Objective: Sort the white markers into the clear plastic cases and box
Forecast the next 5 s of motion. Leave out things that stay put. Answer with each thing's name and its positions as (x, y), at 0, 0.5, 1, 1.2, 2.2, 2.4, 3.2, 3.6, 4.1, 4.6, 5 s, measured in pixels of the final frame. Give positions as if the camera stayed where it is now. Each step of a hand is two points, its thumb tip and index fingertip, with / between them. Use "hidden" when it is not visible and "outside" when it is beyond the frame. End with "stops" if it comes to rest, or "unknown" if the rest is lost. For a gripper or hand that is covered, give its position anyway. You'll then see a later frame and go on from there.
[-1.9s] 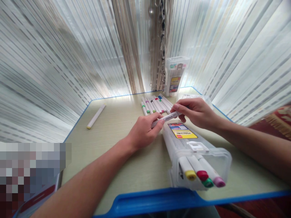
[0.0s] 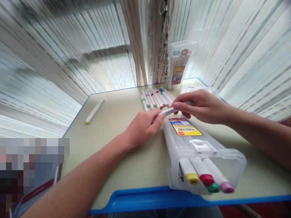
right hand: (172, 107)/(175, 114) (171, 109)/(173, 114) (172, 109)/(171, 113) (171, 109)/(171, 113) (171, 109)/(173, 115) (171, 108)/(173, 115) (170, 109)/(173, 117) (170, 111)/(175, 118) (171, 113)/(174, 117) stops

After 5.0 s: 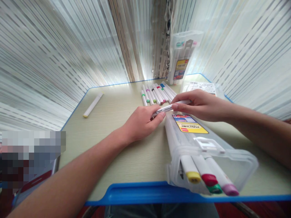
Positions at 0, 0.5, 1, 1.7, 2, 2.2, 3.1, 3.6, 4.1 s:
white marker with teal ends: (170, 107) (170, 108) (171, 107) (171, 107) (171, 107) (171, 107) (173, 107) (173, 106) (171, 94)
left hand: (165, 114)/(159, 121) (165, 115)/(160, 121) (165, 115)/(159, 121) (165, 115)/(159, 121) (165, 115)/(162, 120) (165, 115)/(163, 119) (166, 115)/(165, 117) (166, 114)/(165, 116) (151, 97)/(154, 96)
right hand: (171, 110)/(174, 114) (172, 109)/(171, 111) (171, 109)/(171, 112) (172, 111)/(172, 113) (172, 111)/(172, 113) (172, 111)/(173, 113) (172, 107)/(172, 109) (173, 107)/(170, 109) (179, 91)/(177, 95)

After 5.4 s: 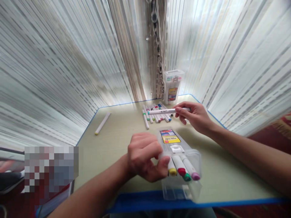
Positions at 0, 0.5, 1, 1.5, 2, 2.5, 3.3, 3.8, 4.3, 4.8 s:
white marker with teal ends: (169, 111) (167, 107) (164, 102) (170, 107) (173, 103) (179, 94) (162, 104) (161, 106) (161, 108) (171, 100)
open clear plastic marker case: (176, 154) (166, 135) (166, 133) (167, 133) (170, 136) (160, 126) (158, 123) stops
left hand: (167, 158)/(156, 163) (144, 122)/(144, 133) (162, 142)/(157, 140) (162, 144)/(153, 144) (159, 133)/(153, 139) (154, 126)/(147, 132) (151, 124)/(144, 130) (151, 125)/(146, 131) (151, 127)/(146, 133) (139, 120)/(140, 132)
right hand: (174, 109)/(174, 111) (177, 104)/(175, 107) (174, 101)/(173, 106) (178, 107)/(174, 108) (183, 103)/(177, 105) (189, 102)/(185, 96) (169, 146)/(162, 109) (171, 150)/(161, 111) (172, 151)/(161, 111) (184, 131)/(170, 103)

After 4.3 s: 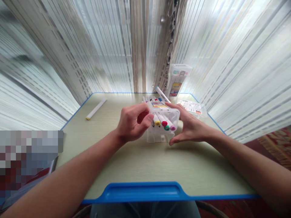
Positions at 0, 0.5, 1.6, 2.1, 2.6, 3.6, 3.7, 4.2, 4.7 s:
white marker with teal ends: (165, 99) (181, 90) (176, 109) (178, 107) (179, 106) (178, 105) (177, 105) (179, 103) (179, 102)
left hand: (155, 115)/(148, 122) (144, 105)/(141, 120) (146, 104)/(147, 101) (145, 107)/(149, 104) (143, 107)/(150, 106) (143, 104)/(146, 104) (142, 104)/(145, 104) (149, 110)/(150, 101) (148, 103)/(148, 101)
right hand: (170, 144)/(165, 103) (191, 123)/(177, 94) (198, 120)/(192, 110) (203, 111)/(202, 103) (218, 102)/(205, 102) (219, 101)/(205, 102) (215, 104)/(206, 102) (212, 102)/(205, 99) (199, 108)/(205, 99)

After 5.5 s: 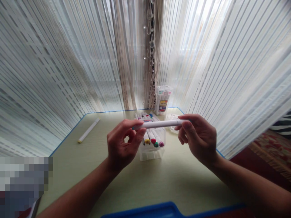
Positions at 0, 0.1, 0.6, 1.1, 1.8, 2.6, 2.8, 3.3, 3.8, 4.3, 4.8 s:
white marker with teal ends: (161, 124) (161, 124) (161, 124) (160, 126) (159, 124) (158, 125) (157, 127) (164, 130) (162, 132) (158, 135) (214, 166)
left hand: (143, 132)/(143, 125) (142, 131)/(142, 124) (142, 131)/(141, 122) (137, 130)/(139, 125) (137, 129)/(138, 121) (136, 127)/(136, 121) (135, 126)/(135, 121) (132, 127)/(138, 127) (128, 126)/(135, 125) (119, 125)/(130, 123) (126, 125)/(133, 124)
right hand: (184, 123)/(180, 120) (181, 125)/(180, 119) (180, 125)/(179, 121) (183, 124)/(178, 123) (179, 126)/(178, 121) (175, 134)/(177, 124) (175, 138)/(176, 130) (178, 138)/(181, 126) (177, 139)/(180, 133) (180, 145)/(181, 144) (255, 192)/(258, 184)

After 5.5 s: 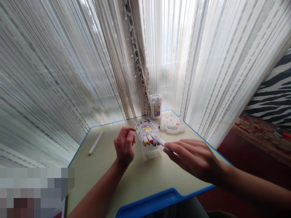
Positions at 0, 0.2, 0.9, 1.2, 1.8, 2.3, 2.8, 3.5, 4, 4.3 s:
white marker with teal ends: (161, 142) (157, 140) (153, 137) stops
white marker with yellow ends: (96, 142) (96, 142) (96, 142) (96, 142) (96, 142) (95, 141) (99, 140) (141, 118) (150, 126) (151, 126)
left hand: (131, 132)/(135, 132) (131, 133)/(136, 132) (127, 132)/(132, 131) (126, 130)/(131, 130) (129, 127)/(132, 131) (101, 137)/(95, 136) (99, 140)/(100, 141) (140, 125)/(138, 118) (132, 130)/(136, 128) (131, 130)/(135, 128)
right hand: (169, 152)/(167, 150) (164, 149)/(161, 148) (158, 145)/(154, 138) (162, 141)/(157, 137) (171, 124)/(174, 137) (170, 123)/(172, 136) (169, 123)/(171, 135) (149, 105)/(147, 110) (163, 121)/(161, 122) (164, 122)/(163, 121)

